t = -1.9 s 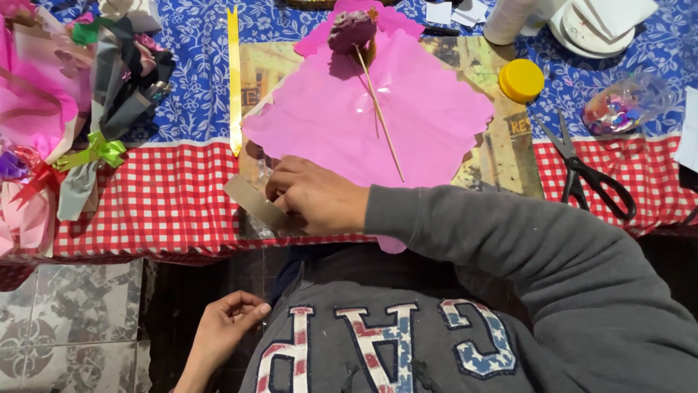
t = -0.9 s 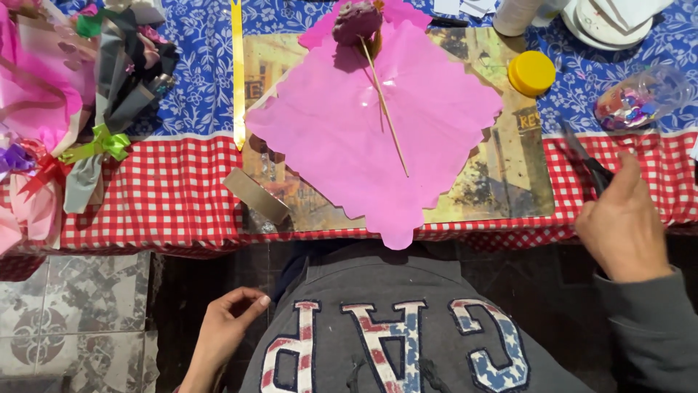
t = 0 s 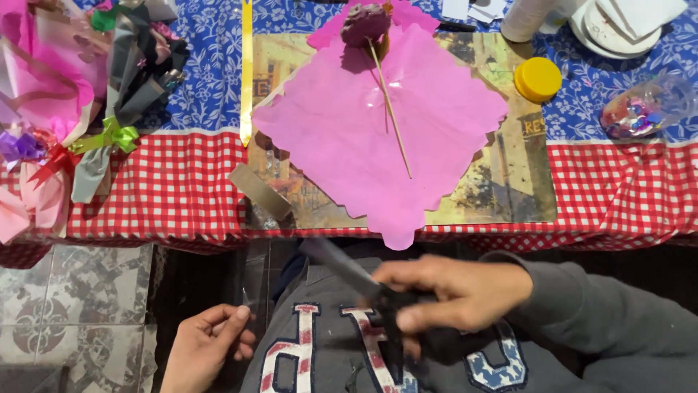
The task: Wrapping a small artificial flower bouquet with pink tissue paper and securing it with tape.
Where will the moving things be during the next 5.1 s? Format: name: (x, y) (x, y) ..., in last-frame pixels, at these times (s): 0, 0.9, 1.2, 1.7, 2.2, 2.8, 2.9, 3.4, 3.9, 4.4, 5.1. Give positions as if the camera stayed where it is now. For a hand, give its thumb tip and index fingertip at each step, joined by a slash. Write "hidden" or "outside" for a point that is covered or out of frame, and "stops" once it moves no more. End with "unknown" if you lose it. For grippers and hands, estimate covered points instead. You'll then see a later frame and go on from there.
black-handled scissors: (376, 293) (307, 281) (299, 265) (640, 187) (672, 154) stops
artificial flower on a stick: (368, 31) (368, 31) (368, 31) (368, 31) (368, 31) (368, 31) (368, 31) (374, 34) (380, 28) (386, 29) (386, 26)
strip of clear tape: (252, 284) (248, 291) (249, 295) (314, 263) (447, 198) (429, 139) (428, 130) (411, 125) hidden hidden hidden
left hand: (243, 312)/(251, 321) (235, 319)/(240, 330) (238, 325)/(238, 340) (278, 250)/(275, 246) (433, 186)/(401, 191) (375, 128)/(366, 125) (372, 140)/(390, 122) (377, 170)/(406, 118) (384, 163)/(411, 127) (385, 165)/(412, 131) (382, 161)/(411, 125)
right hand: (398, 326)/(368, 307) (301, 303)/(342, 301) (307, 300)/(335, 286) (606, 225)/(648, 175) (528, 191)/(509, 150) (474, 184)/(475, 165) (473, 173)/(487, 127) (429, 186)/(467, 127) (436, 188)/(475, 140) (442, 192)/(478, 150) (445, 208)/(466, 156)

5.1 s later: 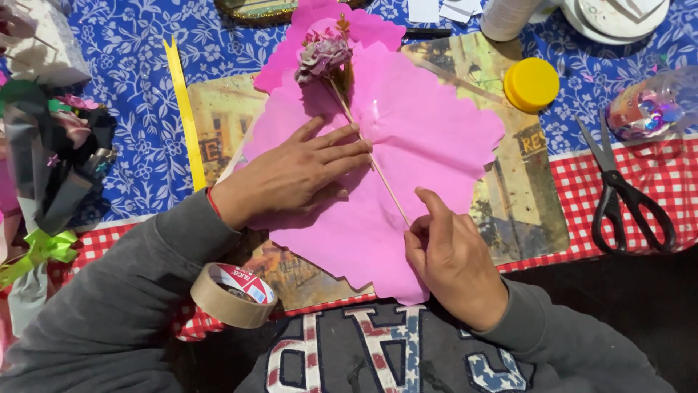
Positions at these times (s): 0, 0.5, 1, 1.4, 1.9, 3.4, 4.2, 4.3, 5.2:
left hand: (344, 195)/(368, 157) (343, 197)/(372, 158) (342, 195)/(365, 161) (344, 195)/(365, 155) (344, 194)/(372, 159) (339, 198)/(365, 161) (341, 200)/(354, 181) (339, 201)/(358, 180) (339, 215)/(365, 176)
right hand: (410, 237)/(420, 187) (412, 223)/(422, 175) (403, 227)/(414, 179) (396, 232)/(415, 182) (436, 237)/(430, 225) (369, 171)/(393, 165) (377, 173)/(419, 148) (397, 165)/(437, 141) (387, 257)/(376, 161)

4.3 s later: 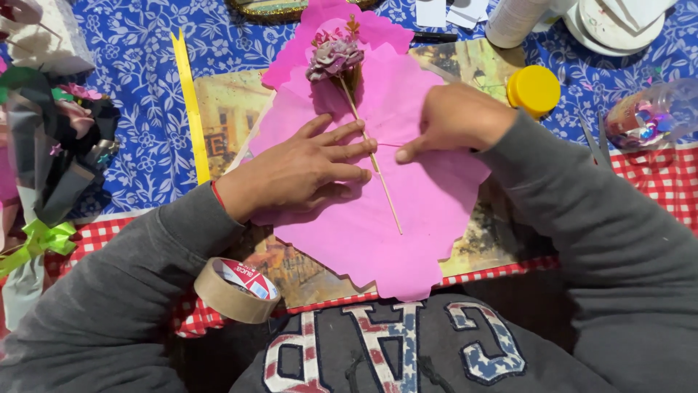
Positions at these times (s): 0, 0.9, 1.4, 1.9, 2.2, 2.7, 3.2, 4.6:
pink tissue paper: (380, 164) (380, 164) (380, 164) (380, 164) (380, 164) (380, 164) (365, 178) (359, 182)
left hand: (348, 198)/(367, 178) (348, 213)/(374, 174) (337, 215)/(356, 191) (316, 292)/(340, 260) (386, 306)/(394, 265) (387, 290)/(393, 258) (393, 283)/(400, 255) (368, 273)/(354, 233)
right hand: (405, 165)/(445, 142) (394, 255)/(386, 160) (416, 229)/(399, 165) (430, 310)/(411, 231) (416, 285)/(402, 240) (426, 274)/(412, 259) (416, 265)/(412, 255) (411, 265)/(414, 221)

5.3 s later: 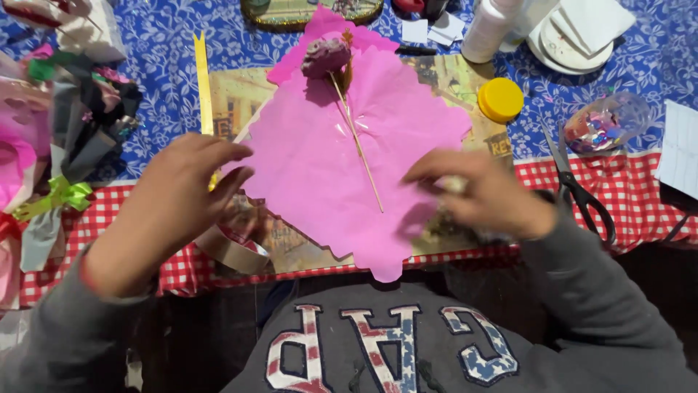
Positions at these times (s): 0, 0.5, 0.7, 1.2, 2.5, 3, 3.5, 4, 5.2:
pink tissue paper: (358, 153) (358, 153) (358, 153) (358, 153) (337, 141) (334, 140) (354, 140) (356, 135) (371, 129)
artificial flower on a stick: (328, 63) (328, 63) (328, 63) (328, 63) (332, 45) (336, 42) (346, 37) (348, 33) (350, 42)
left hand: (252, 177)/(251, 153) (289, 192)/(302, 174) (292, 192)/(301, 176) (241, 152)/(229, 141) (220, 113)/(215, 120) (228, 89)/(224, 84) (303, 50)/(308, 52) (295, 57)/(294, 74) (303, 143)/(287, 124)
right hand: (420, 192)/(405, 178) (415, 211)/(369, 209) (444, 223)/(396, 237) (451, 215)/(430, 207) (427, 101)/(439, 86) (405, 135)/(407, 131) (371, 162)/(367, 161) (359, 173)/(366, 160) (370, 165)/(359, 137)

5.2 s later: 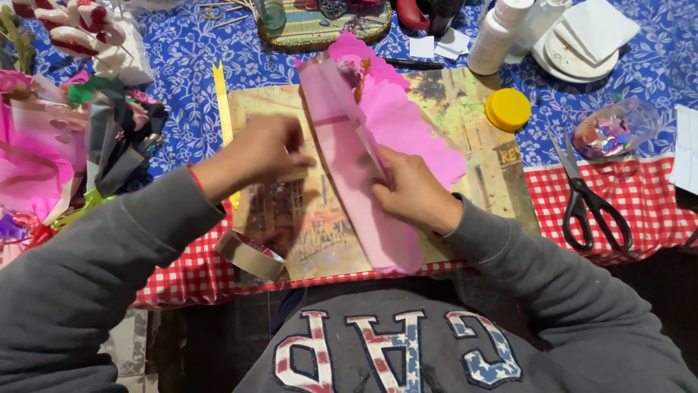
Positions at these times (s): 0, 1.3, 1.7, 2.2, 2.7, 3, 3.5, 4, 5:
pink tissue paper: (373, 153) (399, 139) (401, 137) (401, 135) (402, 137) (401, 136) (399, 135) (397, 135) (404, 138)
left hand: (310, 165)/(295, 147) (350, 87)/(368, 85) (361, 96)/(360, 78) (367, 93)/(366, 79) (348, 84)/(355, 86) (344, 80)/(358, 81) (345, 76)/(367, 73) (328, 91)/(336, 94) (373, 175)/(372, 172)
right hand: (375, 185)/(364, 158) (418, 195)/(414, 163) (424, 191)/(425, 167) (420, 184)/(431, 169) (414, 213)/(411, 188) (413, 216)/(406, 189) (412, 218)/(406, 195) (406, 213)/(406, 200) (407, 215)/(410, 204)

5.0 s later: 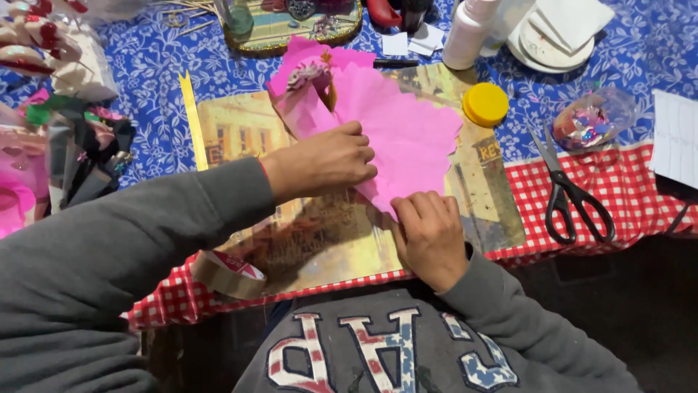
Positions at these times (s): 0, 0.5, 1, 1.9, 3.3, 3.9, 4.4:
artificial flower on a stick: (310, 76) (313, 78) (313, 74) (313, 71) (326, 73) (318, 71) (312, 69)
left hand: (355, 175)/(354, 171) (357, 168)/(351, 162) (336, 142)/(345, 145) (390, 178)/(389, 172) (296, 110)/(307, 88) (338, 83)/(342, 61) (358, 186)/(358, 176)
right hand: (390, 214)/(393, 203) (396, 208)/(397, 199) (394, 198)/(402, 197) (392, 195)/(402, 199) (395, 195)/(410, 188) stops

